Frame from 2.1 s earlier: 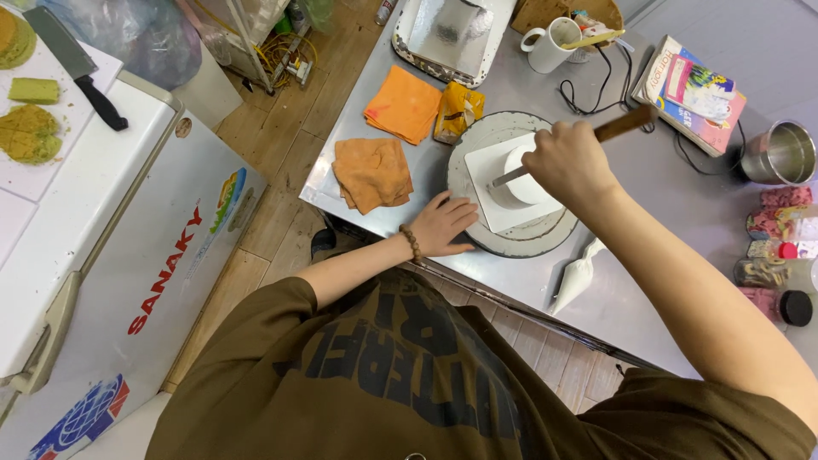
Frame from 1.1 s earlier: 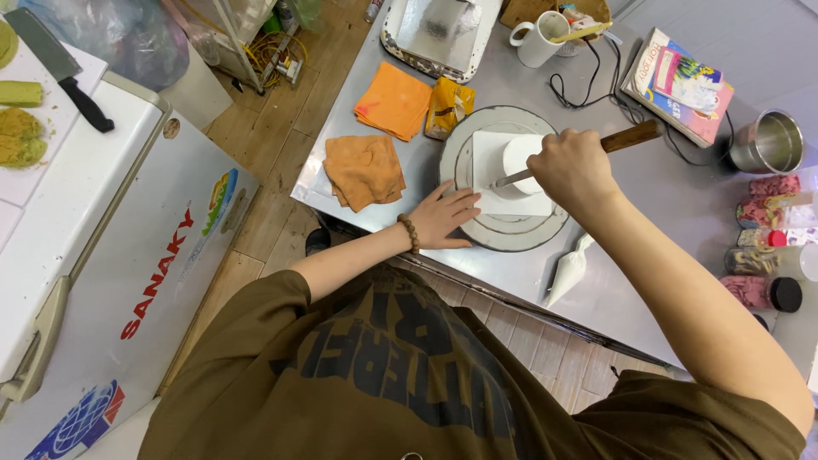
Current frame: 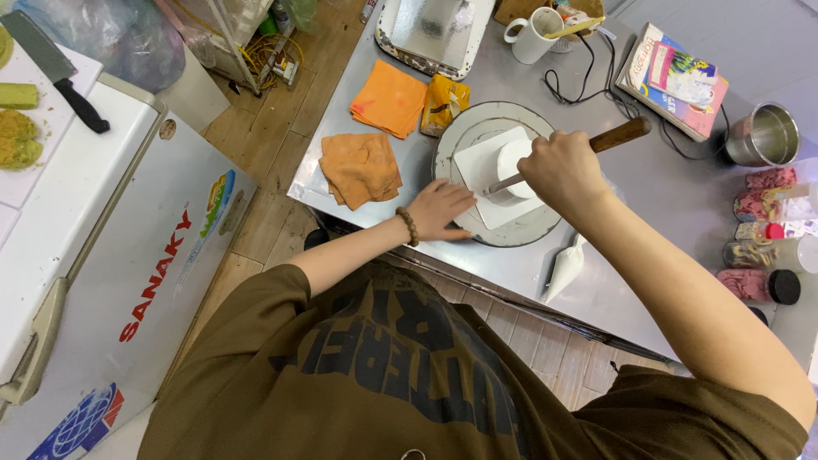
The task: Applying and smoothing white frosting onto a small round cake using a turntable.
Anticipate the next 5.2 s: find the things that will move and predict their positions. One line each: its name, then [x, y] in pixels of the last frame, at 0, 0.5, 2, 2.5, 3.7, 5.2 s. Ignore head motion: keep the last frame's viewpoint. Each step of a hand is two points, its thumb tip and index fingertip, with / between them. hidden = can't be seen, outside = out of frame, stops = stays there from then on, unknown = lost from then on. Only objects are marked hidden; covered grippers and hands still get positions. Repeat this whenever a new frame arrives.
long icing spatula with wooden handle: [570, 156] [559, 152] [642, 205] [572, 258] [547, 221] [538, 229]
left hand: [469, 238]/[474, 202] [466, 229]/[468, 189] [461, 214]/[455, 164] [448, 229]/[444, 176] [432, 238]/[452, 207] [429, 215]/[440, 183]
right hand: [545, 172]/[546, 177] [537, 170]/[539, 174] [608, 205]/[605, 197] [563, 285]/[573, 262] [545, 239]/[551, 222] [545, 252]/[546, 233]

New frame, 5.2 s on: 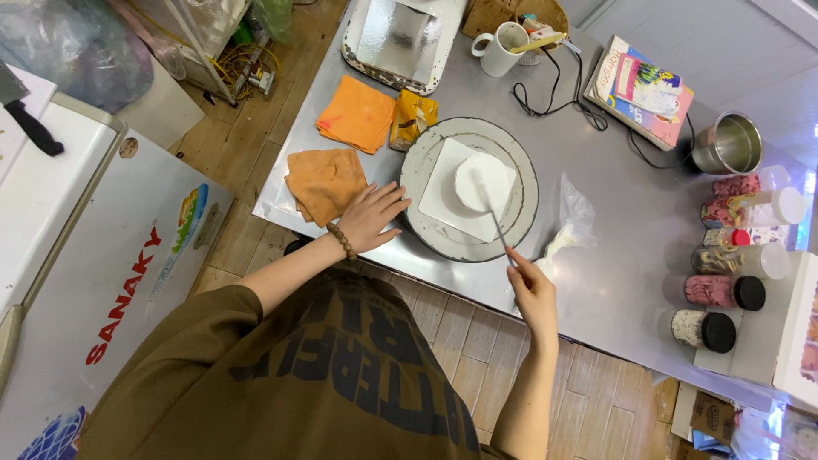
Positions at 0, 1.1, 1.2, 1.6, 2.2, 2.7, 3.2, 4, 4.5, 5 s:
long icing spatula with wooden handle: [505, 245] [524, 232] [524, 230] [533, 232] [516, 231] [503, 242] [497, 250] [492, 247] [485, 242] [502, 239]
left hand: [398, 232]/[407, 200] [402, 249]/[415, 221] [398, 246]/[412, 220] [397, 241]/[411, 214] [400, 245]/[414, 219] [399, 239]/[413, 210] [422, 269]/[429, 244] [409, 264]/[434, 237] [405, 239]/[417, 211] [407, 253]/[419, 225]
right hand: [512, 269]/[513, 249] [524, 254]/[526, 235] [524, 251]/[527, 230] [529, 248]/[534, 229] [517, 247]/[519, 228] [508, 262]/[509, 242] [498, 272]/[502, 253] [490, 269]/[496, 249] [491, 266]/[495, 245] [496, 264]/[501, 244]

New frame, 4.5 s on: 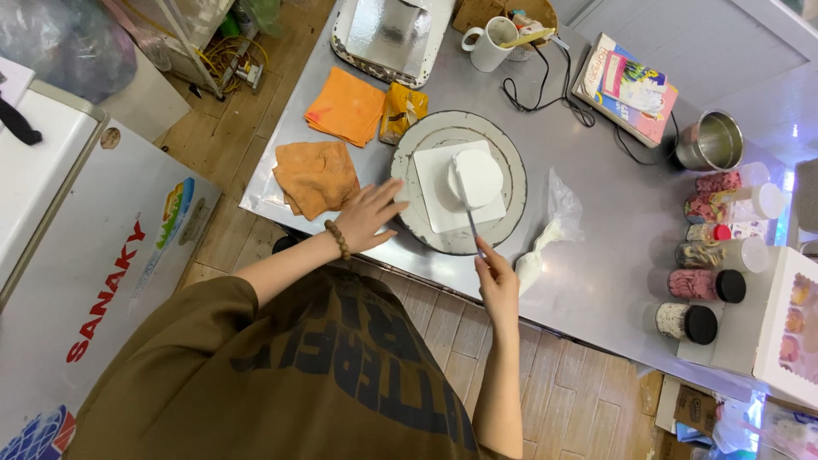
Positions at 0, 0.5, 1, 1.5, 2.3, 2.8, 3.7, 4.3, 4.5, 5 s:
long icing spatula with wooden handle: [476, 235] [492, 232] [501, 230] [503, 232] [567, 267] [493, 268] [354, 216] [449, 295] [499, 302] [486, 287]
brownish-orange cloth: [316, 176] [316, 176] [316, 176] [316, 176] [316, 176] [316, 176] [321, 180] [329, 167] [323, 176] [323, 176]
left hand: [396, 233]/[408, 204] [398, 247]/[410, 219] [397, 228]/[411, 204] [393, 223]/[407, 194] [386, 197]/[412, 168] [391, 219]/[413, 190] [344, 184]/[346, 178] [300, 143]/[313, 138] [290, 156]/[280, 146] [400, 189]/[392, 190]
right hand: [482, 259]/[486, 239] [487, 257]/[491, 238] [496, 254]/[502, 234] [496, 253]/[503, 235] [539, 285]/[569, 270] [463, 293]/[445, 288] [353, 224]/[348, 233] [450, 306]/[444, 317] [499, 323]/[499, 324] [489, 305]/[481, 309]

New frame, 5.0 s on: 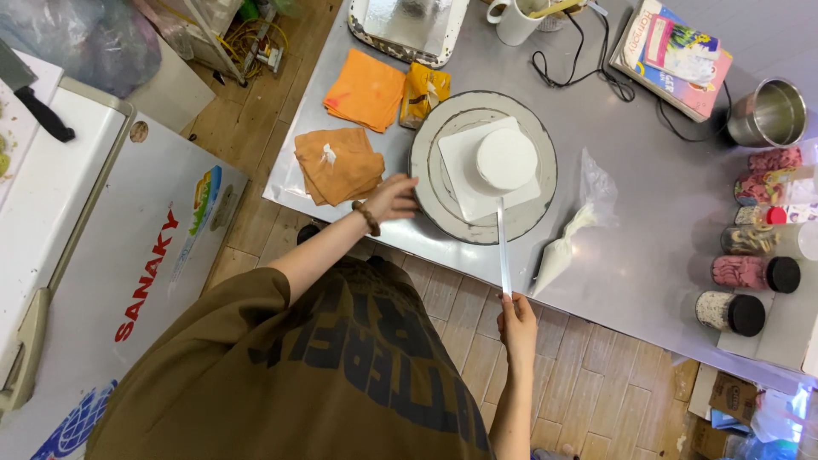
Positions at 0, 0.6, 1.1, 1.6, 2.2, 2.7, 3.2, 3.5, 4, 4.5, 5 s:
long icing spatula with wooden handle: [505, 276] [495, 269] [491, 274] [488, 277] [440, 273] [392, 236] [492, 309] [489, 262] [491, 238] stops
round grey cake turntable: [483, 167] [484, 166] [482, 167] [482, 165] [480, 168] [480, 168] [480, 168] [476, 170] [456, 162] stops
white frosted cake on square board: [504, 161] [498, 155] [493, 160] [497, 163] [500, 165] [500, 165] [500, 165] [494, 168] [486, 169] stops
left hand: [415, 177]/[408, 176] [412, 186]/[416, 194] [401, 164]/[408, 173] [388, 153]/[405, 163] [360, 165]/[363, 155] [338, 195]/[297, 153] [364, 195]/[360, 158] [413, 222]/[435, 196] [429, 266]/[441, 252] [404, 349]/[440, 371] [439, 401]/[462, 415]
right hand: [507, 296]/[500, 299] [498, 286]/[492, 292] [495, 290]/[488, 295] [491, 290]/[485, 295] [450, 297]/[445, 275] [405, 266]/[398, 241] [484, 338]/[494, 320] [478, 261]/[508, 248] [477, 333]/[481, 326] outside outside

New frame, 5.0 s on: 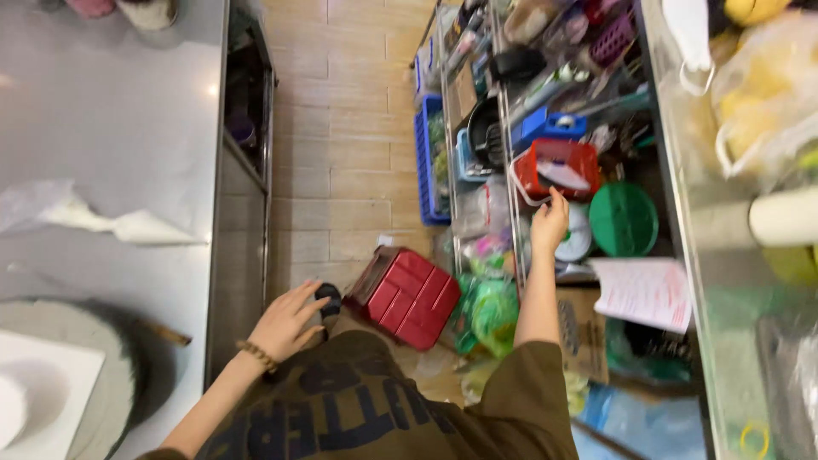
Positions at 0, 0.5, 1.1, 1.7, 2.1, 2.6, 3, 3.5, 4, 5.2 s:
clear plastic scraper with red edge: hidden hidden hidden hidden hidden hidden hidden [546, 146] [545, 144] [159, 247]
red plastic basket with white handle: [557, 171] [557, 171] [557, 171] [557, 171] [545, 156] [545, 153] [542, 151] [541, 149] [540, 154] hidden
left hand: [320, 326]/[325, 298] [327, 281]/[332, 252] [329, 279]/[335, 252] [328, 279]/[333, 253] [329, 280]/[334, 253] [327, 282]/[332, 257] [325, 286]/[329, 261] [327, 286]/[331, 262] [327, 288]/[327, 267] [138, 324]/[169, 328]
right hand: [544, 204]/[553, 187] [553, 177]/[555, 161] [549, 170]/[553, 165] [541, 192]/[540, 170] [547, 154]/[558, 154] [539, 161]/[554, 142] [538, 149]/[557, 133] [553, 137]/[564, 136] [533, 155]/[542, 146] [149, 239]/[170, 254]

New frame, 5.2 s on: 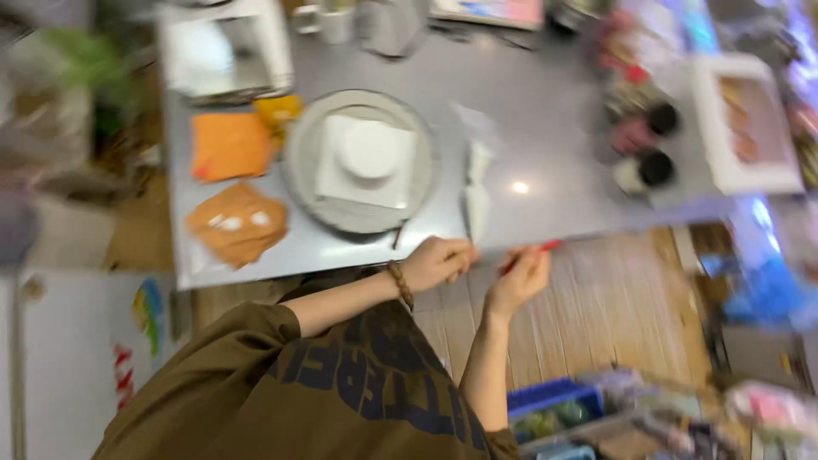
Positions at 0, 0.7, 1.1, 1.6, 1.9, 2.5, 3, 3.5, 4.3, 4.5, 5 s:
round grey cake turntable: [360, 162] [388, 167] [382, 168] [375, 165] [373, 168] [376, 166] [369, 164] [378, 157] stops
clear plastic scraper with red edge: [527, 252] [433, 166] [413, 181] [408, 187] [407, 191] [402, 188] [411, 186] [377, 114] [418, 121] [385, 128] [398, 141]
left hand: [474, 251]/[463, 265] [303, 181]/[307, 180] [306, 220]/[316, 213] [260, 217]/[310, 194] [297, 223]/[352, 212] [261, 218]/[314, 196] [263, 214]/[320, 187] [309, 228]/[364, 220] [306, 231]/[361, 225] [315, 229]/[367, 223] [291, 225]/[334, 212]
right hand: [536, 248]/[519, 257] [436, 174]/[440, 169] [417, 183]/[420, 176] [410, 199]/[412, 193] [414, 204]/[415, 198] [406, 199]/[408, 193] [419, 201]/[422, 196] [402, 110]/[392, 104] [427, 124]/[418, 112] [404, 130]/[392, 118] [417, 148]/[407, 137]

